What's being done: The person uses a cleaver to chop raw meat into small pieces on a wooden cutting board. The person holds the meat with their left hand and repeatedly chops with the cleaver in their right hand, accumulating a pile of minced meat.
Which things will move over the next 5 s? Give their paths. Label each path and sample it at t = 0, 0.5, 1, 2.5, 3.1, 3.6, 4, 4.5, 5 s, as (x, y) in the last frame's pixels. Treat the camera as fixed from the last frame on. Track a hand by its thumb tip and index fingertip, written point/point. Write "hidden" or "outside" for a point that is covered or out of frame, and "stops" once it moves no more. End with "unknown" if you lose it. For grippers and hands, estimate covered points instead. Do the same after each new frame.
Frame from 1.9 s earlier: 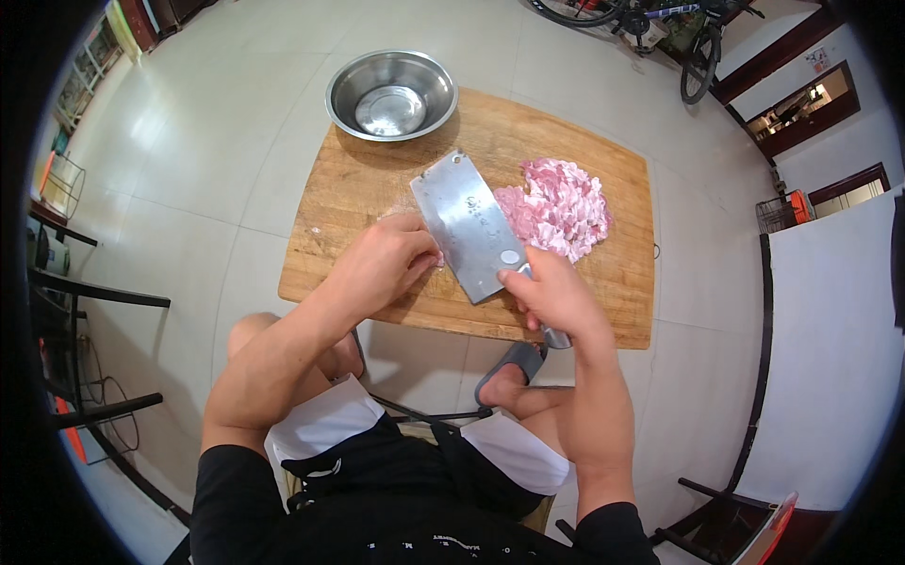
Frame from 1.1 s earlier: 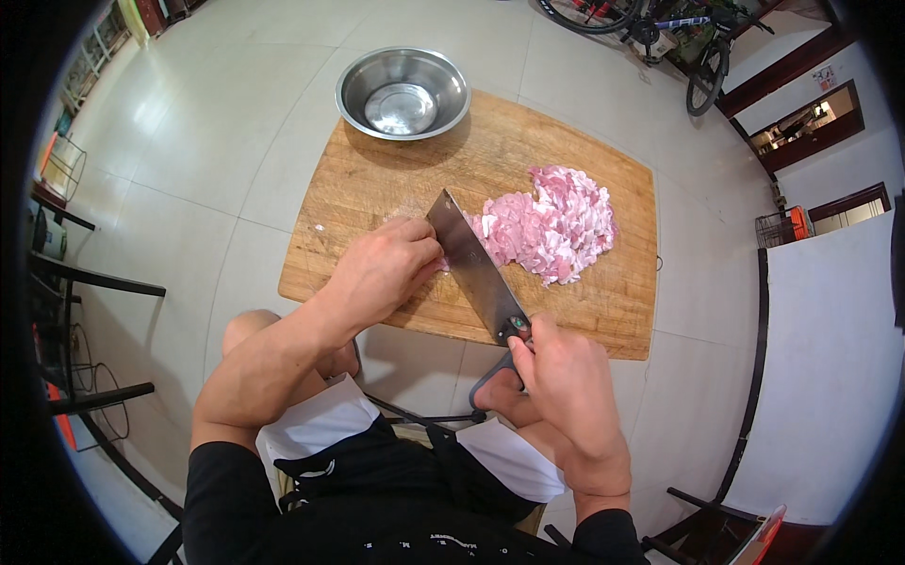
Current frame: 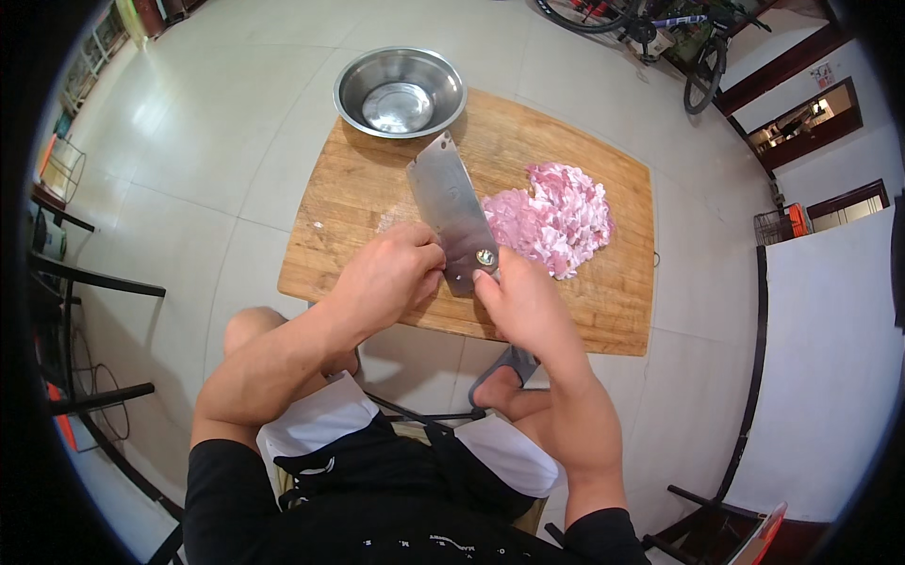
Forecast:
steel meat cleaver: (457, 222) (511, 235) (500, 246) (506, 229) (475, 270) (471, 230) (531, 229) (482, 262) (448, 225)
left hand: (436, 274)/(435, 265) (435, 256)/(434, 246) (436, 254)/(434, 244) (430, 265)/(431, 260) (431, 265)/(430, 260) (434, 268)/(435, 263) (442, 254)/(442, 247) (432, 258)/(436, 250) (433, 262)/(435, 256)
right hand: (477, 273)/(490, 275) (537, 276)/(540, 281) (531, 310)/(545, 309) (532, 270)/(533, 276) (510, 337)/(529, 341) (496, 275)/(506, 280) (549, 280)/(552, 282) (518, 323)/(539, 324) (481, 287)/(497, 290)

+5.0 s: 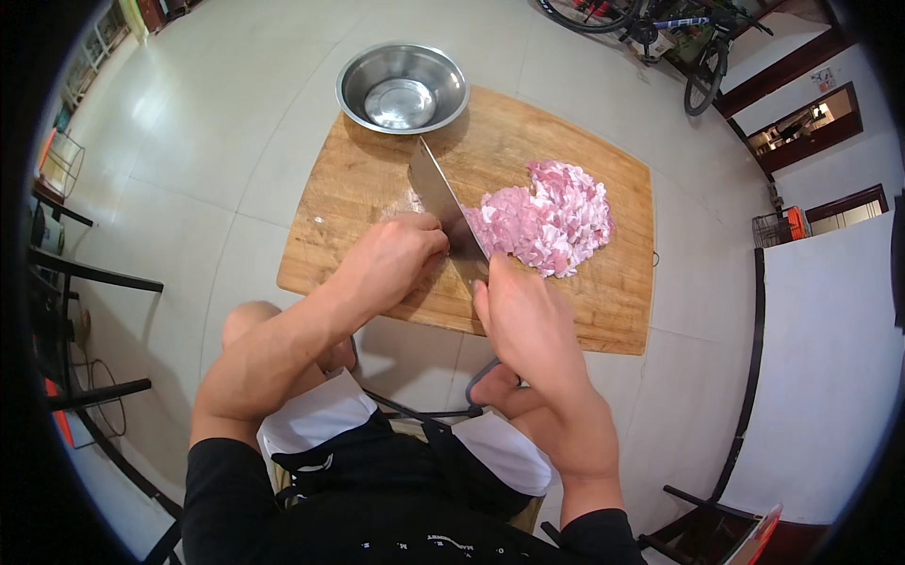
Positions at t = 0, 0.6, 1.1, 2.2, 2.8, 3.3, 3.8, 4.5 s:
steel meat cleaver: (451, 220) (529, 234) (488, 267) (520, 232) (489, 263) (469, 224) (528, 230) (526, 242)
left hand: (435, 257)/(437, 252) (438, 262)/(444, 254) (428, 258)/(433, 252) (441, 246)/(442, 239) (435, 254)/(435, 248) (441, 251)/(439, 249) (451, 250)/(449, 245) (478, 283)/(478, 271)
right hand: (483, 283)/(499, 287) (555, 280)/(557, 284) (527, 326)/(544, 329) (548, 293)/(560, 295) (526, 326)/(544, 332) (498, 275)/(514, 281) (551, 264)/(555, 280) (559, 297)/(575, 302)

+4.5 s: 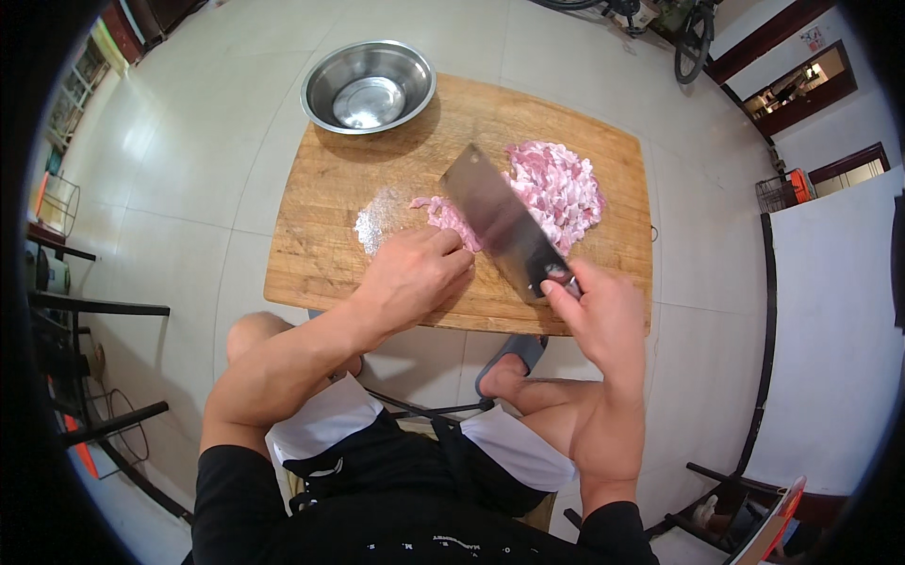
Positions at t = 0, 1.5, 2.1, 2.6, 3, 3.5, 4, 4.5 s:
steel meat cleaver: (508, 229) (494, 226) (466, 260) (458, 218) (492, 224) (475, 250) (442, 209) (516, 217)
small piece of raw meat: (471, 256) (428, 240) (426, 227) (425, 217) (424, 209) (426, 234) (430, 238) (450, 233)
left hand: (463, 276)/(461, 264) (422, 242)/(418, 238) (418, 259)/(415, 256) (434, 268)/(430, 263) (425, 216)/(419, 191) (430, 237)/(419, 232) (432, 243)/(419, 237) (459, 245)/(452, 220)
right hand: (547, 283)/(566, 287) (528, 279)/(545, 281) (511, 315)/(530, 322) (492, 263)/(506, 262) (520, 276)/(534, 283) (515, 311)/(540, 318) (479, 259)/(500, 263) (539, 277)/(554, 287)

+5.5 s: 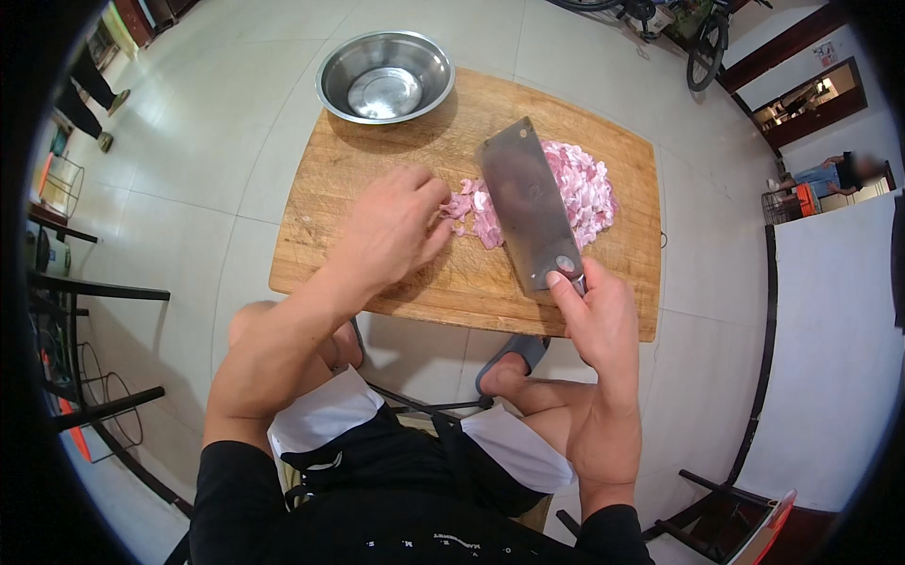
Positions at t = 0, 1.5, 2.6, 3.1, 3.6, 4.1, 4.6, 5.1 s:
steel meat cleaver: (532, 213) (497, 232) (528, 210) (536, 199) (512, 195) (494, 200) (572, 185) (552, 188)
small piece of raw meat: (451, 209) (460, 232) (462, 238) hidden hidden hidden hidden hidden
left hand: (443, 214)/(439, 203) (449, 241)/(441, 232) (460, 230)/(458, 197) (463, 232)/(460, 221) (439, 196)/(437, 184) (469, 186)/(487, 187) (466, 221)/(468, 204) (424, 215)/(425, 208)
right hand: (552, 275)/(568, 291) (528, 293)/(545, 299) (545, 267)/(548, 277) (549, 261)/(551, 271) (537, 263)/(542, 270) (518, 260)/(512, 270) (573, 240)/(569, 253) (558, 250)/(558, 261)

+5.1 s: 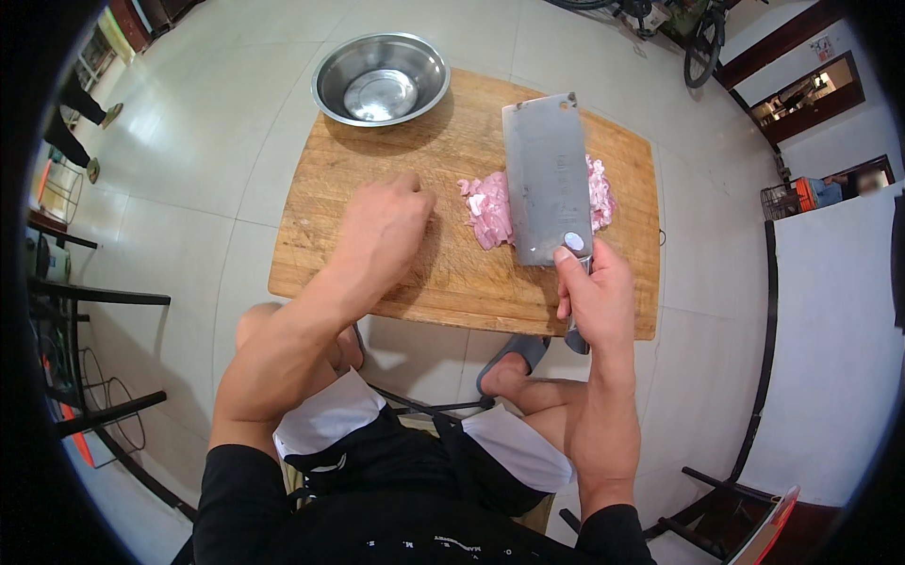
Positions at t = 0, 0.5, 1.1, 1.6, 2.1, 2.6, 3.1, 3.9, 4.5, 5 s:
steel meat cleaver: (549, 188) (534, 195) (502, 222) (480, 221) (498, 214) (483, 236) (494, 203) (470, 230) (477, 238) (476, 194)
small piece of raw meat: hidden hidden (466, 209) (463, 223) (461, 227) (460, 226) (453, 243) hidden hidden hidden
left hand: (421, 217)/(422, 210) (468, 210)/(467, 199) (454, 240)/(464, 224) (446, 249)/(455, 240) (440, 254)/(456, 241) (442, 253)/(450, 244) (434, 253)/(449, 236) (444, 259)/(440, 256) (442, 240)/(436, 234) (455, 259)/(452, 253)
right hand: (556, 249)/(555, 260) (545, 259)/(556, 273) (533, 283)/(556, 297) (512, 288)/(531, 296) (520, 274)/(531, 283) (517, 296)/(535, 301) (514, 251)/(515, 265) (506, 293)/(522, 304) (515, 297)/(531, 304) (496, 237)/(511, 248)

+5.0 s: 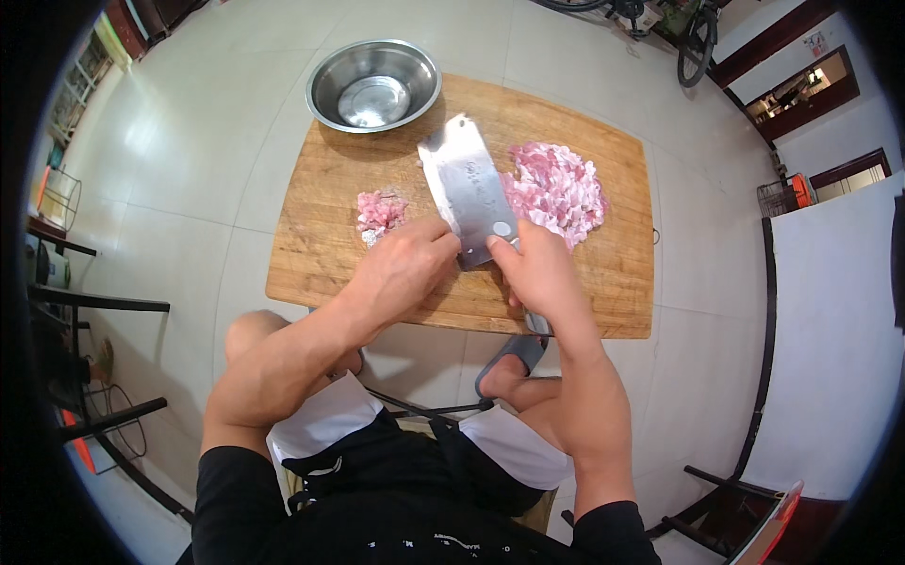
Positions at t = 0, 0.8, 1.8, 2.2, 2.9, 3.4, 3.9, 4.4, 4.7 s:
steel meat cleaver: (470, 198) (470, 248) (468, 256) (460, 213) (521, 201) (494, 238) (467, 211) (512, 206) (516, 203)
left hand: (450, 262)/(446, 256) (436, 253)/(433, 249) (436, 260)/(431, 255) (439, 258)/(436, 252) (456, 228)/(456, 212) (450, 245)/(443, 234) (452, 252)/(445, 245) (448, 248)/(443, 231) (445, 250)/(449, 236)
right hand: (490, 239)/(505, 250) (508, 309)/(528, 317) (508, 316)/(527, 328) (487, 265)/(501, 272) (539, 259)/(540, 273) (525, 298)/(544, 311) (498, 267)/(516, 281) (531, 259)/(533, 274) (535, 258)/(538, 271)

